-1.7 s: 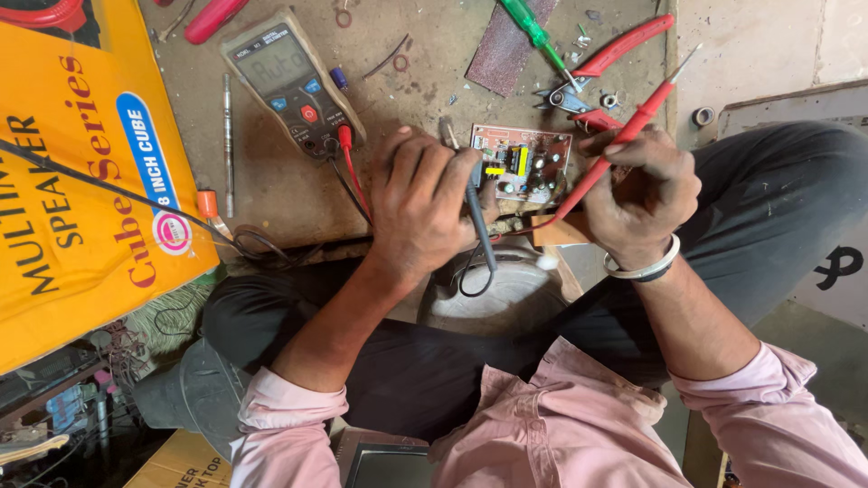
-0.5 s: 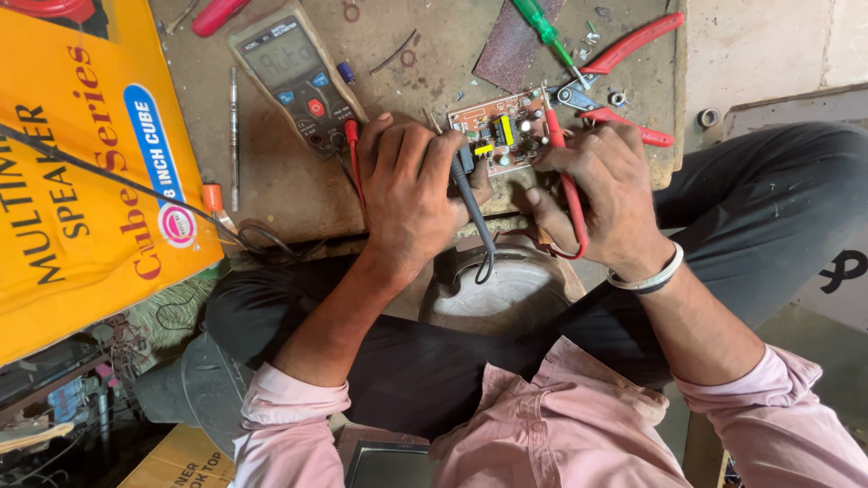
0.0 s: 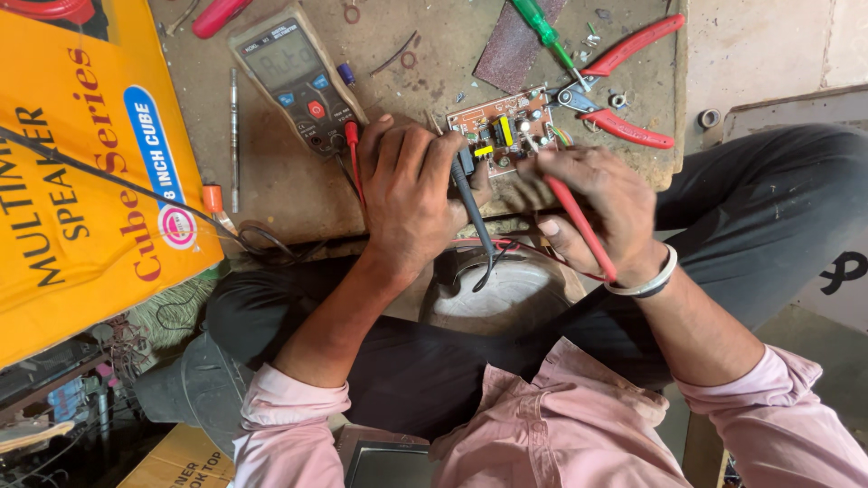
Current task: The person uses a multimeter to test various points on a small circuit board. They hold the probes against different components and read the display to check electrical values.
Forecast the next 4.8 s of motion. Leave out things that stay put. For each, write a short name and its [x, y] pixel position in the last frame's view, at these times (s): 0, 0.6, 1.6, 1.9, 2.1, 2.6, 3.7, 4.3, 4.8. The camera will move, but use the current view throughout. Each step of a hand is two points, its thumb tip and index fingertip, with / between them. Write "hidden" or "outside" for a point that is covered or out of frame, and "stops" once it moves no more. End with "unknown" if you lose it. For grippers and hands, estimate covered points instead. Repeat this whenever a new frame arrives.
red multimeter probe: [572, 210] [597, 225] [578, 229] stops
black multimeter probe: [465, 191] [465, 195] [451, 201] [413, 178] [394, 148] [429, 151] [433, 154] stops
left hand: [481, 163]/[457, 140] [481, 163]/[456, 139] [475, 171]/[461, 143] [457, 146]/[449, 108] [450, 136]/[451, 120] [470, 144]/[468, 120] stops
right hand: [539, 213]/[549, 164] [554, 192]/[569, 182] [542, 194]/[548, 176] stops

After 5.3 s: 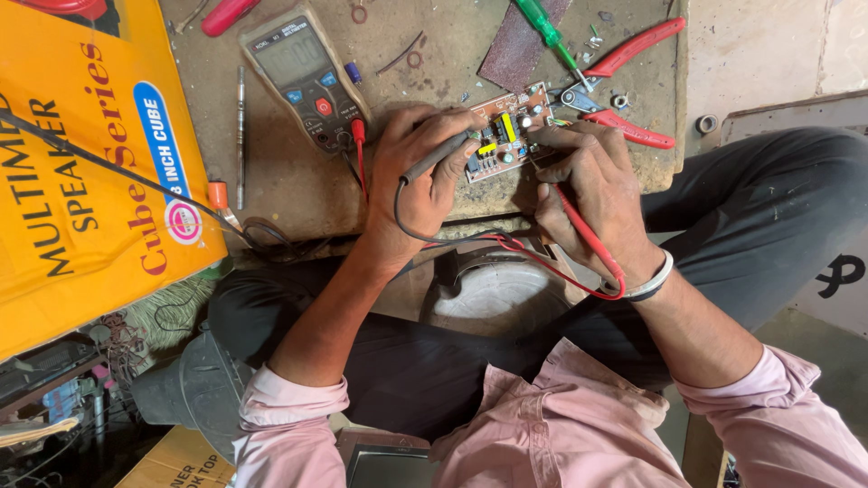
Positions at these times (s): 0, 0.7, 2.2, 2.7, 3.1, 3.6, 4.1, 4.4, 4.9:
red multimeter probe: [580, 226] [582, 227] [580, 227] [580, 229] [512, 273] [531, 265] [560, 248] [576, 249] [594, 247]
black multimeter probe: [439, 155] [406, 127] [417, 135] [426, 136] [359, 229] [367, 215] [395, 182] [415, 170] [436, 145]
left hand: [475, 142]/[479, 117] [452, 125]/[461, 122] [460, 131]/[464, 116] [467, 142]/[468, 132] [402, 212]/[401, 196] [417, 200]/[414, 184] [447, 170]/[445, 155] [468, 160]/[469, 143] [494, 143]/[495, 127]
right hand: [544, 192]/[555, 174] [547, 192]/[556, 173] [545, 193]/[555, 175] [546, 198]/[556, 175] [481, 248]/[490, 232] [491, 240]/[504, 221] [523, 223]/[539, 201] [538, 223]/[558, 196] [558, 215]/[585, 190]

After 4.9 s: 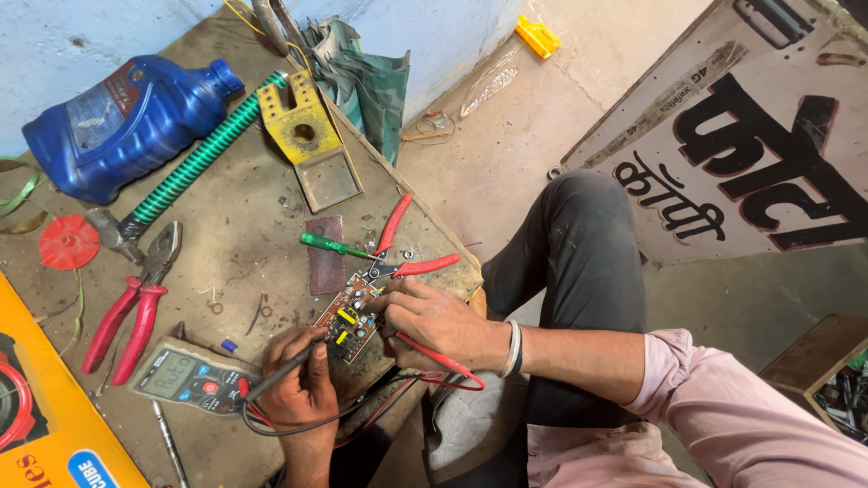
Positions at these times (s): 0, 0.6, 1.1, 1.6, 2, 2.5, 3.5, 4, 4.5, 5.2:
red multimeter probe: [430, 354] [434, 348] [423, 346] [413, 348] stops
black multimeter probe: [285, 369] [291, 361] [272, 357] [265, 360] [270, 355] [270, 357] [265, 364] [274, 362] [272, 358] [287, 360]
left hand: [322, 340]/[319, 330] [316, 332]/[310, 315] [291, 337]/[283, 323] [288, 341]/[285, 330] [292, 339]/[289, 326] [293, 338]/[290, 327] [294, 344]/[294, 329] [300, 342]/[297, 330] stops
right hand: [397, 349]/[395, 328] [403, 339]/[399, 327] [386, 348]/[384, 322] [380, 341]/[372, 326] [375, 339]/[371, 325] stops

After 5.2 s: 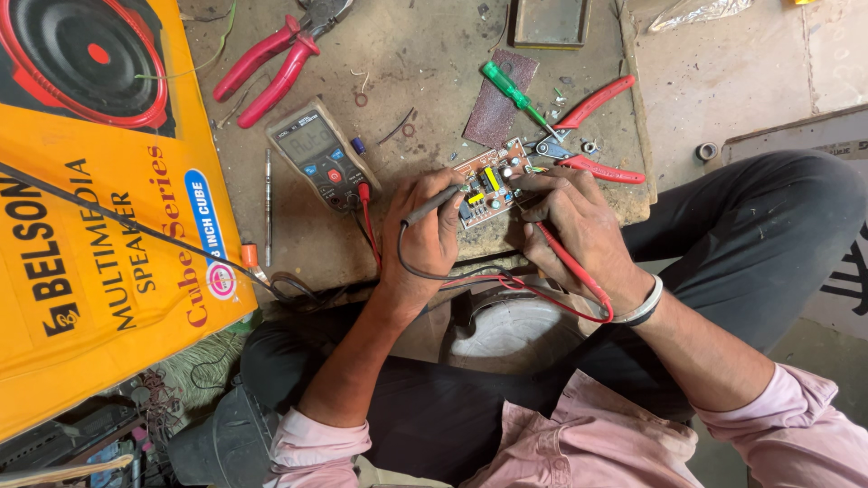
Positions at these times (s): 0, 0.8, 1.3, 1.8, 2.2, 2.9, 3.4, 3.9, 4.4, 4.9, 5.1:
black multimeter probe: [431, 205] [412, 199] [416, 192] [418, 184] [419, 181] [429, 183] [427, 184] [429, 183] [426, 185] [407, 189] [411, 188]
left hand: [459, 195]/[458, 177] [440, 188]/[443, 167] [431, 188]/[435, 156] [426, 189]/[428, 162] [420, 187]/[432, 166] [432, 190]/[442, 171] [431, 190]/[438, 169] [429, 188]/[442, 171] [429, 188]/[439, 170] [408, 192]/[416, 178] [414, 192]/[423, 179]

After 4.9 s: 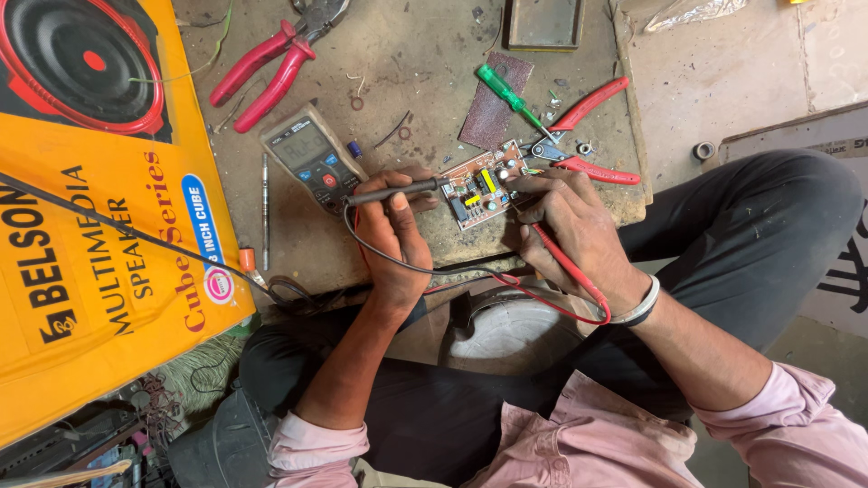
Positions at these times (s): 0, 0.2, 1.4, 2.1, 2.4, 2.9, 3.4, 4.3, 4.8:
black multimeter probe: [399, 191] [403, 190] [411, 196] [423, 205] [422, 204] [411, 183] [435, 175] [438, 180] [438, 183]
left hand: [399, 193]/[408, 180] [405, 194]/[414, 181] [429, 201]/[417, 184] [441, 203]/[431, 188] [440, 202]/[432, 188] [424, 186]/[423, 165] [446, 178]/[449, 162] [454, 182]/[459, 165] [454, 183]/[459, 166]

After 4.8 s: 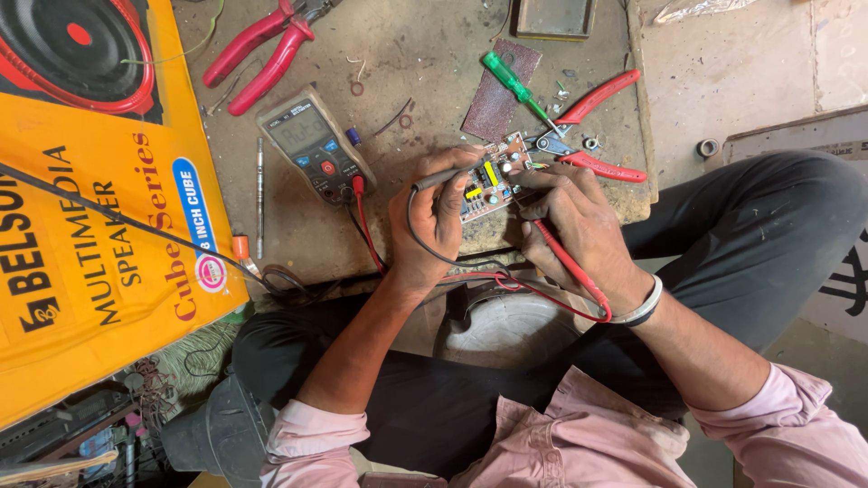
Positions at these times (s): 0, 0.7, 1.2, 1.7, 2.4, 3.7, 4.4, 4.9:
red multimeter probe: [566, 258] [556, 260] [495, 248] [453, 250] [433, 271] [566, 253] stops
black multimeter probe: [446, 175] [437, 180] [389, 188] [353, 209] [320, 232] [419, 169] [414, 163] [414, 161]
left hand: [463, 176]/[469, 158] [453, 180]/[459, 165] [396, 189]/[400, 180] [359, 209]/[363, 199] [328, 230]/[332, 221] [443, 167]/[447, 153] [437, 162]/[439, 149] [438, 161]/[440, 148]
right hand: [526, 229]/[536, 210] [517, 236]/[524, 217] [460, 236]/[466, 220] [427, 252]/[431, 229] [402, 266]/[403, 247] [526, 226]/[533, 203] stops

